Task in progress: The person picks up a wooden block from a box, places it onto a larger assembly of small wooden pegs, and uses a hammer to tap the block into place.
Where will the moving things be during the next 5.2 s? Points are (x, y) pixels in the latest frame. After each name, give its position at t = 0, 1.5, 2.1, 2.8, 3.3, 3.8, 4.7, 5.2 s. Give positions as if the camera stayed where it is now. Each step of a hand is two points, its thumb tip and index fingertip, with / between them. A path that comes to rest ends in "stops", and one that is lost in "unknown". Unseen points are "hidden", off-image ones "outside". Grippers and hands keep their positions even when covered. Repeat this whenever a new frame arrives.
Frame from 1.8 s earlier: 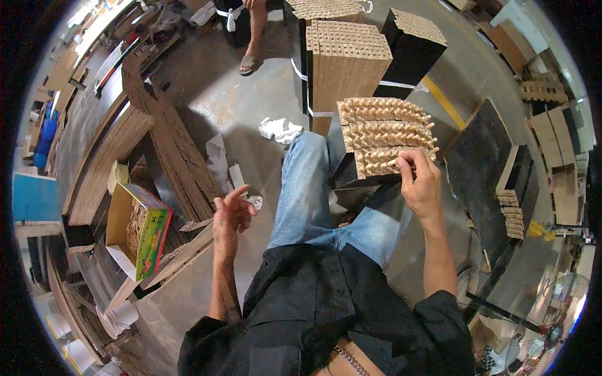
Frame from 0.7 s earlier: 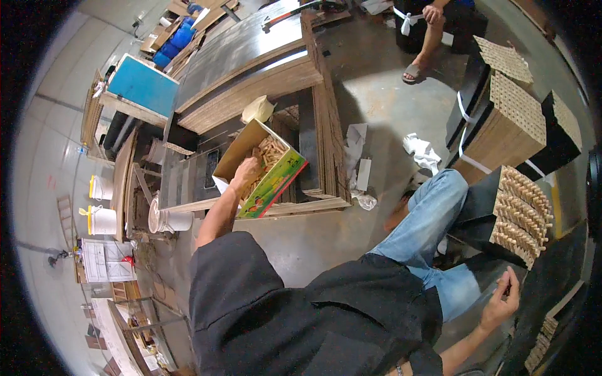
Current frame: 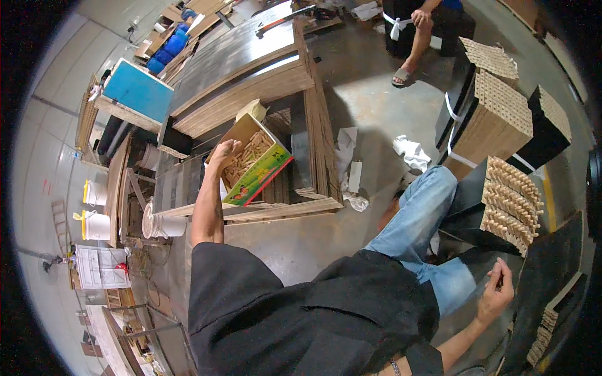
handful of wooden dowels: (234, 148) (468, 230) (469, 228) (473, 248) (474, 248) (470, 246) (462, 244) (467, 255)
left hand: (239, 143)/(236, 146) (472, 228)/(473, 244) (473, 228)/(474, 242) (484, 252)/(476, 266) (482, 253)/(478, 264) (470, 269)/(478, 251) (483, 210)/(489, 222) (487, 227)/(488, 238)
right hand: (498, 266)/(500, 259) (516, 234)/(519, 233) (508, 237)/(511, 236) (519, 237)/(521, 237) (510, 237)/(515, 238) (479, 257)/(477, 257) (499, 250)/(507, 243) (504, 261)/(507, 258)

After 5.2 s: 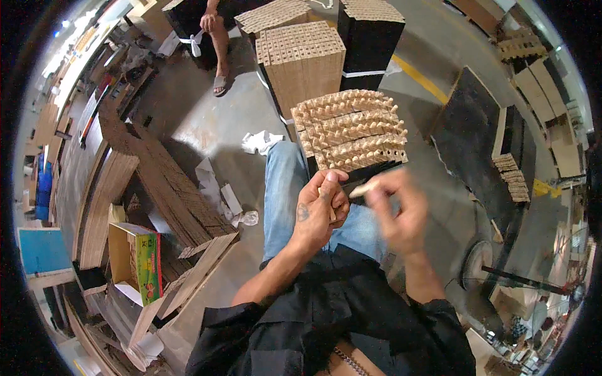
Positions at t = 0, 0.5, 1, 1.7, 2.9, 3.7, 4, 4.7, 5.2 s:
handful of wooden dowels: (332, 211) (315, 208) (322, 208) hidden hidden (342, 212) hidden hidden hidden
small wooden dowel: (360, 190) (388, 150) hidden hidden hidden hidden hidden hidden hidden
left hand: (332, 173)/(345, 179) (314, 167)/(327, 172) (318, 169)/(332, 172) (347, 180)/(359, 185) (348, 179)/(349, 167) (332, 179)/(356, 175) (347, 183)/(361, 181) (320, 183)/(345, 189) (95, 250)/(97, 245)
right hand: (372, 192)/(373, 187) (393, 150)/(396, 146) (354, 204)/(354, 184) (400, 153)/(401, 150) (395, 182)/(396, 177) (364, 197)/(367, 184) (389, 175)/(390, 172) (407, 151)/(405, 148) (409, 185)/(410, 182)

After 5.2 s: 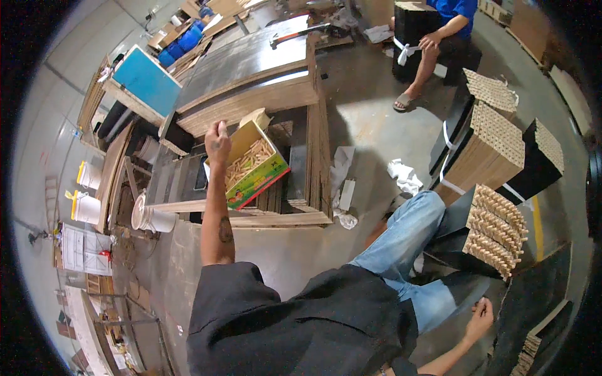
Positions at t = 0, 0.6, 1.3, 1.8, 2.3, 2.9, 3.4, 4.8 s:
claw hammer with orange and black handle: (294, 36) (294, 36) (294, 36) (400, 71) (479, 351) (515, 326) (512, 303) (524, 292)
left hand: (222, 123)/(226, 121) (287, 74)/(294, 82) (293, 28)/(301, 24) (394, 93)/(401, 103) (467, 292)/(470, 286) (501, 217)/(505, 191) (500, 195)/(492, 188) (500, 193)/(489, 189)
right hand: (483, 300)/(483, 298) (469, 309)/(471, 311) (463, 316)/(464, 318) (498, 293)/(502, 288) (481, 346)/(482, 334) (505, 317)/(502, 324) (502, 307)/(504, 312) (510, 292)/(508, 300)

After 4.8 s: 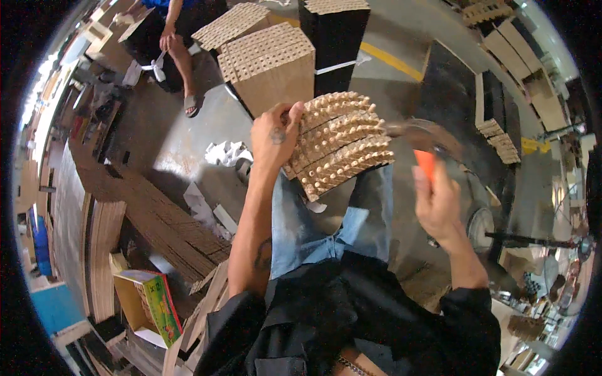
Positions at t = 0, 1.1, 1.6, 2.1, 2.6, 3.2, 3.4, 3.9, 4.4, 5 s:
claw hammer with orange and black handle: (427, 171) (412, 170) (415, 182) (387, 178) (417, 181) (391, 185) (377, 181) (406, 188) (371, 199) (375, 190)
left hand: (304, 105)/(295, 111) (285, 101)/(284, 106) (283, 102)/(284, 105) (288, 103)/(289, 107) (285, 103)/(285, 108) (284, 102)/(283, 107) (288, 102)/(289, 105) (281, 103)/(283, 107) (282, 104)/(284, 108) (285, 101)/(287, 104)
right hand: (413, 174)/(421, 176) (393, 174)/(403, 171) (403, 187)/(411, 186) (389, 182)/(397, 178) (393, 191)/(400, 188) (380, 194)/(390, 191) (375, 188)/(385, 180) (374, 198)/(381, 189) (364, 209)/(375, 210) (353, 197)/(368, 196)

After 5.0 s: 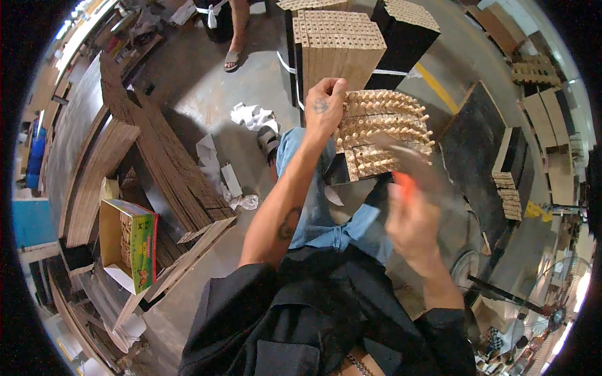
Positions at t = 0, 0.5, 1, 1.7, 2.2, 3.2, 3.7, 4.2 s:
claw hammer with orange and black handle: (405, 188) (402, 194) (421, 199) (447, 174) (406, 151) (390, 135) (400, 149) (391, 159)
left hand: (343, 80)/(339, 85) (335, 81)/(333, 84) (338, 80)/(338, 87) (321, 86)/(340, 91) (321, 89)/(342, 99) (321, 90)/(341, 99) (319, 91)/(337, 99) (317, 90)/(336, 97)
right hand: (388, 187)/(399, 191) (399, 201)/(403, 204) (382, 202)/(391, 200) (433, 180)/(424, 170) (389, 160)/(394, 164) (387, 146)/(391, 144) (384, 163)/(392, 166) (392, 162)/(399, 165)

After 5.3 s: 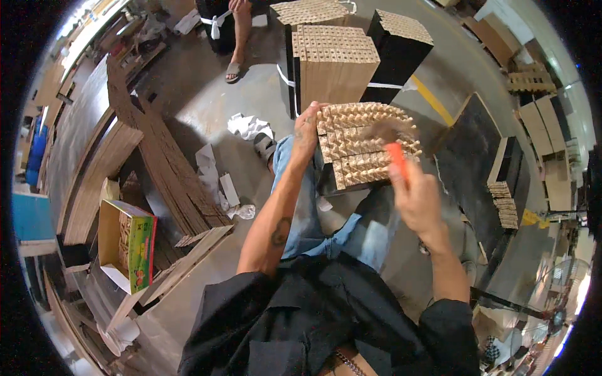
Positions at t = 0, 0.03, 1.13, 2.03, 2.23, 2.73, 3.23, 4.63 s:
claw hammer with orange and black handle: (397, 159) (410, 156) (452, 168) (405, 142) (420, 149) (419, 161) (432, 149) (423, 173)
right hand: (392, 168)/(400, 172) (398, 167)/(404, 171) (423, 166)/(423, 168) (402, 150)/(410, 156) (425, 153)/(427, 163) (414, 170)/(420, 175) (431, 153)/(434, 159) (418, 179)/(426, 183)

